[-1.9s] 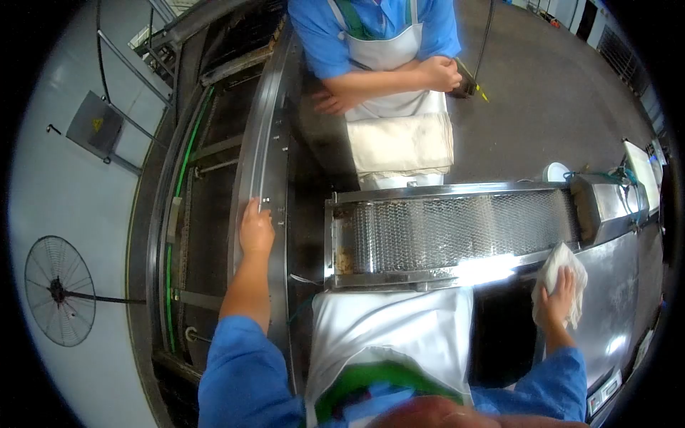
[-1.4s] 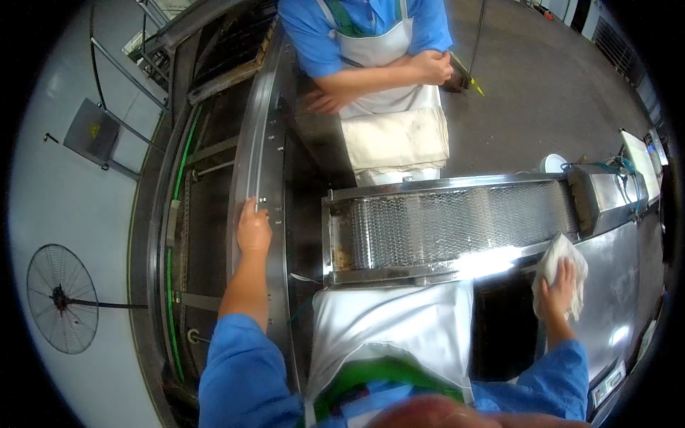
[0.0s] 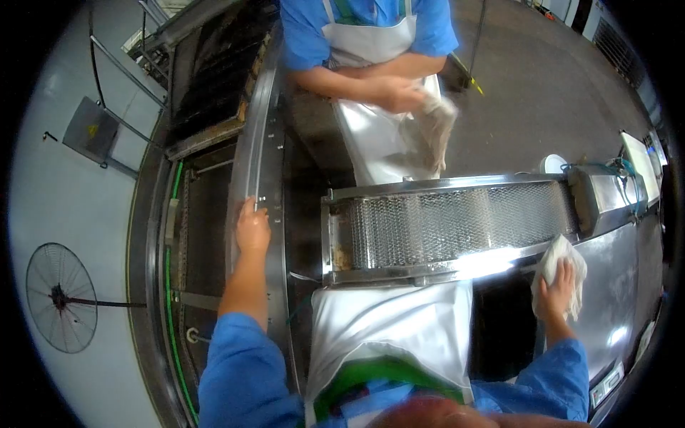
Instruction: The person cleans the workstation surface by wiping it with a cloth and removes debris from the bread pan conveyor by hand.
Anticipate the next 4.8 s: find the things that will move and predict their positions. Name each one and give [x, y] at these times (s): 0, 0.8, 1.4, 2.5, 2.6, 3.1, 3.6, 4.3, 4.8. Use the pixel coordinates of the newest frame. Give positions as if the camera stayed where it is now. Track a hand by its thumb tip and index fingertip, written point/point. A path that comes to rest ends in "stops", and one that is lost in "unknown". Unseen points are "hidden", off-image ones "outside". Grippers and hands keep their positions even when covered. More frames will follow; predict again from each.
white wiping cloth: [560, 274] [560, 275] [559, 279] [558, 304] stops
left hand: [265, 218]/[264, 212] [264, 218]/[265, 214] [263, 230]/[263, 211] [265, 235]/[262, 215] [266, 234]/[262, 214] [270, 236]/[262, 214] [267, 234]/[263, 215] [266, 235]/[264, 215] [273, 240]/[264, 215]
right hand: [545, 280]/[562, 259] [545, 280]/[562, 260] [544, 283]/[562, 263] [540, 316]/[557, 290] stops

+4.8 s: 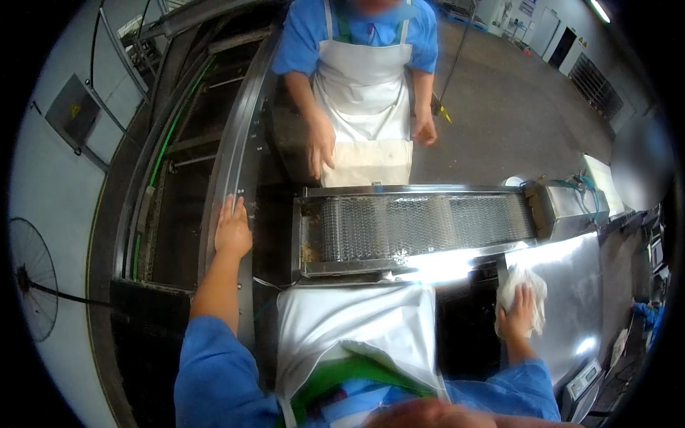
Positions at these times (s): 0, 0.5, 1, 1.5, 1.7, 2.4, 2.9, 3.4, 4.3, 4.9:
right hand: [504, 310]/[520, 286] [505, 310]/[520, 286] [505, 310]/[520, 286] [504, 308]/[520, 286] [503, 308]/[519, 285] [506, 309]/[519, 285] [506, 309]/[520, 285] [508, 307]/[520, 290] [518, 279]/[520, 291] [518, 279]/[519, 292]

